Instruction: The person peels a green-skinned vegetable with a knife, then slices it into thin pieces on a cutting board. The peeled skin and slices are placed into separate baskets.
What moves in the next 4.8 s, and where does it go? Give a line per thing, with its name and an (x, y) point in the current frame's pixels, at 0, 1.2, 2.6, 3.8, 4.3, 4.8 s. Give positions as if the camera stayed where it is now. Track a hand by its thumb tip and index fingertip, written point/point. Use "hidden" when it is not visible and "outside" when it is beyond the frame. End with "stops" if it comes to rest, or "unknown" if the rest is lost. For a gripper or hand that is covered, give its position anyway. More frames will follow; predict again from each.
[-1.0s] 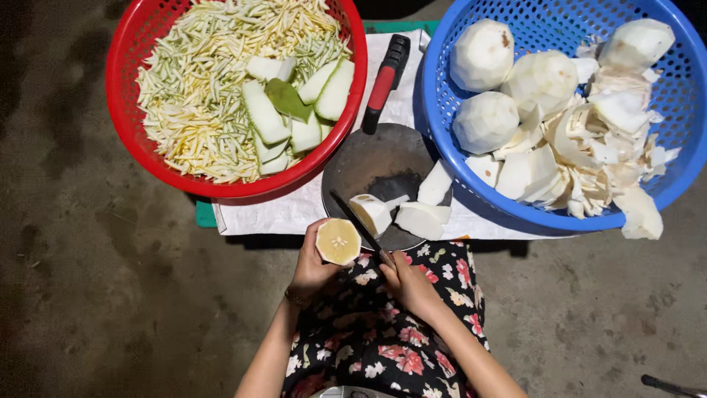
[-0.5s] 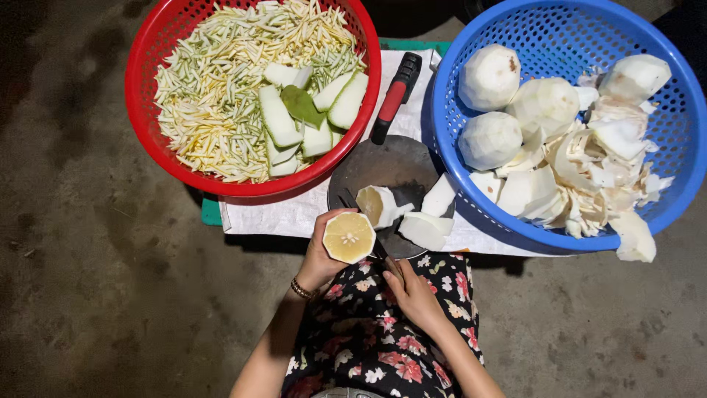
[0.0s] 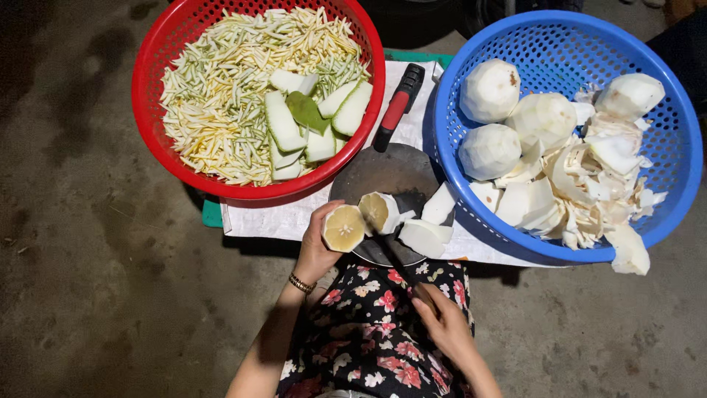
peeled citrus half: (344, 228) (345, 240) (344, 236) (342, 227) (340, 214) (340, 204)
black-bladed knife: (395, 263) (400, 297) (384, 277) (391, 277) (382, 253) (407, 248)
left hand: (355, 242)/(337, 205) (351, 260)/(337, 220) (356, 255)/(328, 220) (351, 245)/(333, 219) (353, 231)/(327, 209) (356, 226)/(330, 189)
right hand: (416, 302)/(419, 287) (424, 337)/(420, 313) (412, 328)/(411, 298) (416, 319)/(414, 293) (407, 300)/(406, 275) (432, 299)/(426, 278)

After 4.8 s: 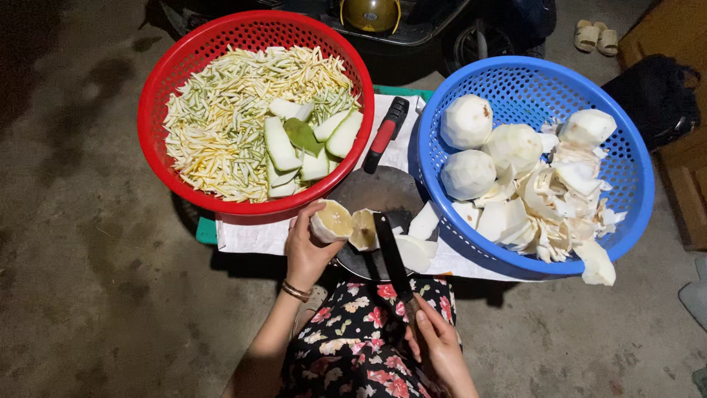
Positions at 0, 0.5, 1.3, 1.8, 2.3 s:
peeled citrus half: (331, 221) hidden hidden (420, 199) (485, 214)
black-bladed knife: (394, 265) (407, 264) (405, 268) (449, 274) (492, 302)
left hand: (346, 243)/(322, 207) outside/(390, 301) outside/(397, 270) (431, 227)/(417, 177) (484, 235)/(484, 191)
right hand: (419, 314)/(413, 294) (425, 319)/(427, 298) (428, 321)/(426, 301) (453, 325)/(454, 308) (486, 349)/(489, 332)

